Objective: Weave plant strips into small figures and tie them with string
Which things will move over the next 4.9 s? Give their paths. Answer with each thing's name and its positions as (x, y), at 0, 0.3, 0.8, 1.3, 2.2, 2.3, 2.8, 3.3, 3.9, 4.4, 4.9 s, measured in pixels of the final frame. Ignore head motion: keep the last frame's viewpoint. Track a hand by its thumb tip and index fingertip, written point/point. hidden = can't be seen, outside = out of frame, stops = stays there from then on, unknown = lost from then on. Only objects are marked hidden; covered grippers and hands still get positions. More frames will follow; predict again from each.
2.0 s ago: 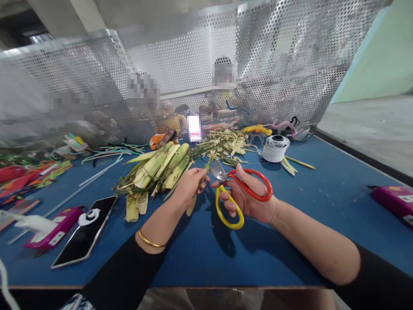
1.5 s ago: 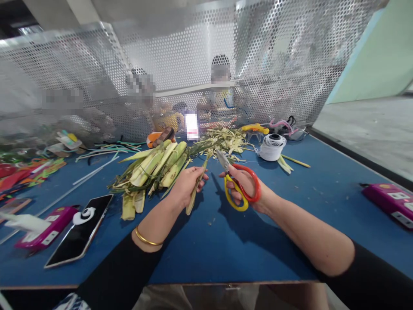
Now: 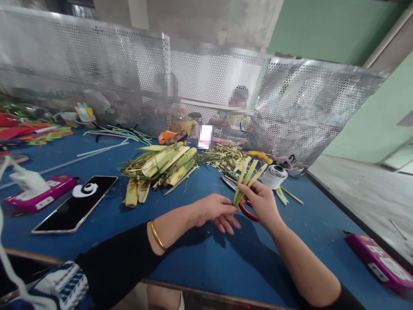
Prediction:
split pale green plant strip: (244, 185) (243, 184) (240, 183) (242, 183) (240, 185) (241, 185) (247, 185) (241, 186) (244, 188) (241, 201) (219, 195)
left hand: (244, 211)/(240, 214) (242, 202)/(238, 215) (242, 203)/(237, 213) (243, 199)/(236, 211) (240, 202)/(232, 212) (239, 204)/(231, 215) (242, 201)/(238, 208) (243, 202)/(239, 212) (238, 203)/(246, 216) (247, 218)/(244, 231) (223, 184)/(227, 190)
right hand: (237, 184)/(237, 187) (238, 183)/(237, 187) (239, 184)/(243, 188) (241, 184)/(249, 190) (244, 185)/(244, 186) (246, 186)/(244, 183) (247, 186)/(249, 188) (236, 188)/(241, 183) (237, 193)/(240, 198) (233, 206)/(234, 211) (217, 222)/(215, 227)

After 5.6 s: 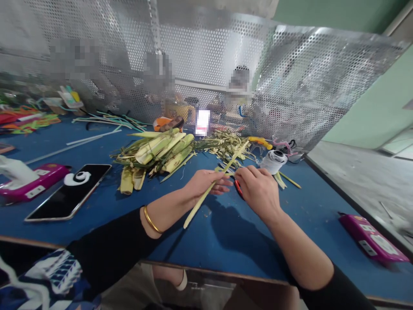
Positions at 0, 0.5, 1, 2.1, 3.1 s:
split pale green plant strip: (217, 179) (216, 177) (219, 179) (230, 182) (225, 181)
left hand: (227, 173)/(230, 179) (224, 170)/(228, 174) (223, 171)/(230, 174) (236, 188)/(239, 188) (229, 181)/(234, 184)
right hand: (239, 174)/(236, 179) (232, 188)/(233, 193) (236, 183)/(234, 187) (237, 171)/(242, 178) (238, 170)/(242, 181)

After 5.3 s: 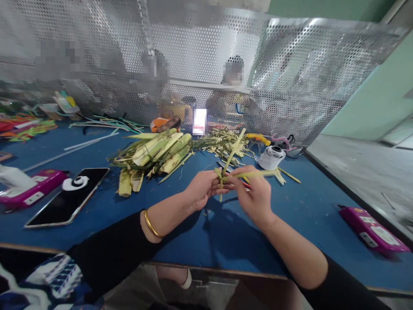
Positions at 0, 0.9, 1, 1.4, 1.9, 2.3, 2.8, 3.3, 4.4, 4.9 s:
split pale green plant strip: (223, 174) (216, 171) (218, 175) (228, 178) (229, 177) (231, 176) (232, 175) (222, 172) (227, 172) (228, 174)
left hand: (224, 173)/(230, 177) (219, 165)/(223, 174) (222, 168)/(223, 180) (229, 179)/(230, 189) (227, 177)/(229, 182) (226, 177)/(233, 179) (231, 175)/(235, 173) (222, 171)/(216, 167) (228, 173)/(223, 170) (229, 176)/(226, 171)
right hand: (232, 177)/(227, 178) (225, 186)/(218, 181) (221, 187)/(217, 183) (235, 175)/(229, 177) (234, 171)/(239, 182) (235, 170)/(239, 181) (237, 171)/(240, 181) (227, 178)/(228, 174) (235, 171)/(237, 176) (233, 173)/(236, 180)

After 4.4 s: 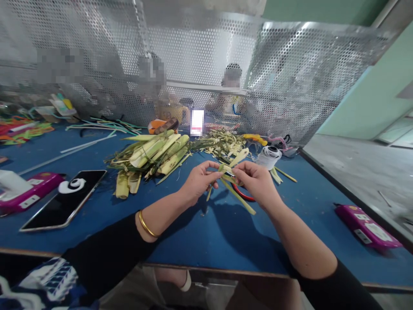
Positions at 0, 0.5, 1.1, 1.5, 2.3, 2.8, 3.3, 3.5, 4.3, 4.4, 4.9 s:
split pale green plant strip: (224, 172) (225, 175) (226, 174) (225, 173) (225, 175) (224, 176) (223, 175) (223, 176) (230, 179) (229, 181) (229, 184)
left hand: (225, 173)/(221, 171) (227, 177)/(224, 172) (226, 174)/(225, 172) (227, 173)/(221, 170) (224, 175)/(224, 171) (223, 174)/(220, 171) (224, 173)/(221, 171) (224, 174)/(222, 174) (232, 179)/(224, 178) (232, 180)/(226, 178) (233, 182)/(230, 181)
right hand: (232, 171)/(234, 177) (230, 173)/(234, 180) (232, 170)/(234, 176) (232, 170)/(235, 176) (232, 171)/(235, 176) (232, 180)/(223, 173) (233, 179)/(222, 169) (231, 176)/(223, 168) (230, 177)/(230, 174) (230, 178)/(232, 176) (234, 182)/(234, 183)

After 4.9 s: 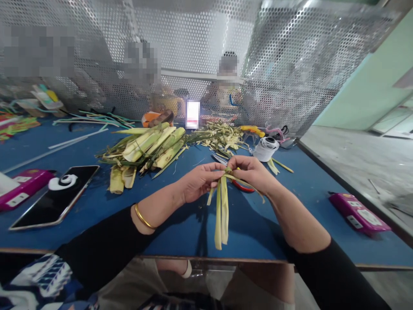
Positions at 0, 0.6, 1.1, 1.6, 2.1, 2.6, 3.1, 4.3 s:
split pale green plant strip: (225, 176) (218, 167) (219, 169) (218, 168) (219, 169) (221, 176) (227, 186) (232, 183)
left hand: (229, 174)/(226, 173) (218, 162)/(217, 161) (219, 168)/(219, 167) (216, 164)/(215, 163) (217, 166)/(216, 165) (224, 174)/(223, 182) (230, 188)/(229, 196) (235, 184)/(234, 194)
right hand: (231, 174)/(231, 175) (229, 168)/(222, 166) (232, 156)/(234, 169) (226, 169)/(234, 177) (226, 168)/(235, 177) (227, 169)/(235, 180) (221, 173)/(227, 178) (249, 146)/(252, 156)

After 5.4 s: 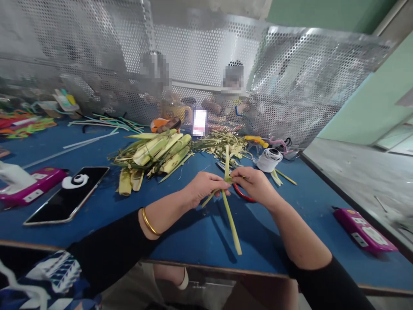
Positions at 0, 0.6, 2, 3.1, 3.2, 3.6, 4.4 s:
split pale green plant strip: (226, 183) (219, 175) (219, 175) (225, 197) (226, 201) (229, 197) (223, 178)
left hand: (235, 187)/(230, 192) (227, 176)/(223, 179) (223, 176)/(222, 174) (235, 193)/(231, 202) (236, 199)/(230, 208) (238, 199)/(231, 211) (226, 179)/(226, 180)
right hand: (232, 178)/(231, 183) (217, 193)/(214, 194) (223, 186)/(229, 196) (229, 175)/(228, 175) (222, 184)/(224, 188) (227, 176)/(233, 183) (225, 184)/(232, 194)

